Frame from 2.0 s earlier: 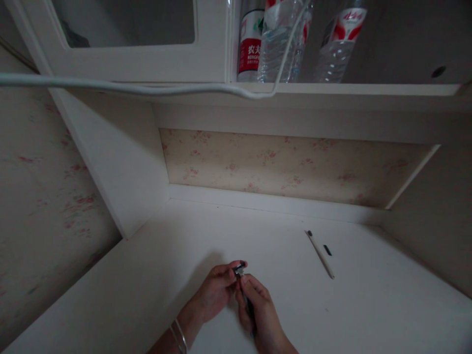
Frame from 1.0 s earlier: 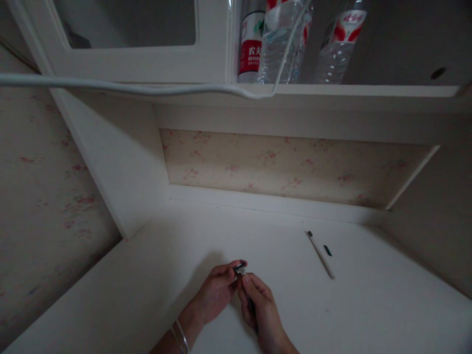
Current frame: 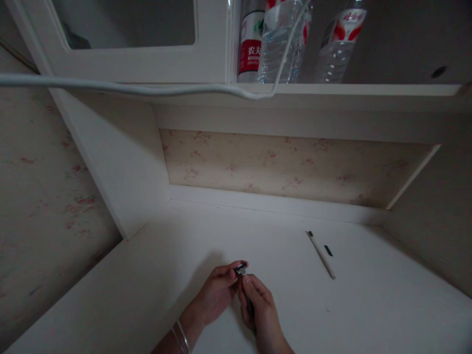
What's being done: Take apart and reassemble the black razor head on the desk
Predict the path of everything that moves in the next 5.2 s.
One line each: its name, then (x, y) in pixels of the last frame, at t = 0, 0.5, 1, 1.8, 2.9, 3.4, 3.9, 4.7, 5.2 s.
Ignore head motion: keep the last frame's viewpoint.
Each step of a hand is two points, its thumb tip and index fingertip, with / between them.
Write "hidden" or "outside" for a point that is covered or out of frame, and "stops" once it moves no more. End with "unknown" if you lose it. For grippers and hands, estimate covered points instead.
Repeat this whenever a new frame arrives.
left hand: (235, 274)/(239, 265) (235, 275)/(238, 267) (233, 276)/(237, 267) (232, 279)/(236, 269) (232, 278)/(234, 269) (233, 279)/(235, 270) (236, 282)/(240, 272) (235, 283)/(238, 272) (233, 277)/(239, 277)
right hand: (243, 276)/(240, 289) (243, 275)/(241, 292) (243, 276)/(239, 293) (244, 279)/(242, 298) (243, 279)/(242, 299) (245, 278)/(243, 298) (246, 275)/(241, 295) (249, 275)/(242, 294) (246, 279)/(240, 291)

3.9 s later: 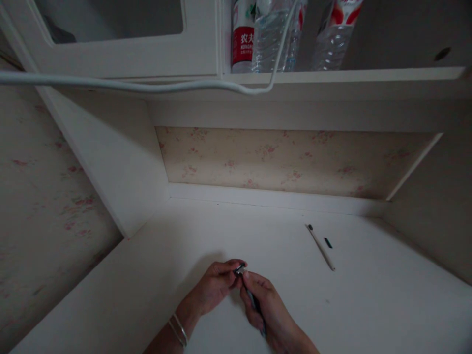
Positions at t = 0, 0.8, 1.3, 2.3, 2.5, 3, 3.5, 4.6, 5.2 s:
black and silver razor handle: (252, 300) (253, 297) (252, 299) (251, 296) (250, 295) (245, 289) (241, 288) (248, 290) (248, 291)
left hand: (236, 276)/(239, 267) (234, 277)/(237, 267) (232, 272)/(239, 271) (233, 266)/(238, 261) (232, 264)/(238, 260) (230, 264)/(234, 258) (224, 267)/(226, 263) (233, 264)/(237, 253) (233, 265)/(238, 254)
right hand: (245, 270)/(241, 289) (248, 269)/(242, 288) (245, 273)/(239, 285) (247, 268)/(241, 286) (248, 268)/(242, 289) (241, 271)/(238, 290) (236, 279)/(228, 286) (246, 266)/(234, 278) (245, 267)/(237, 277)

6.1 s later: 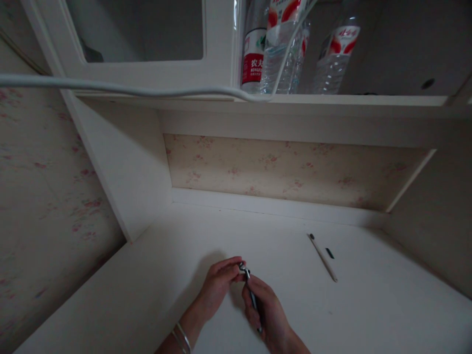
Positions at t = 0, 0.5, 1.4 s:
black and silver razor handle: (253, 298) (248, 278) (291, 252)
black razor head: (242, 265) (239, 259) (285, 238)
left hand: (238, 266)/(242, 258) (235, 262)/(236, 255) (243, 276)/(245, 267)
right hand: (249, 277)/(240, 282) (249, 276)/(243, 279) (292, 255)/(289, 260)

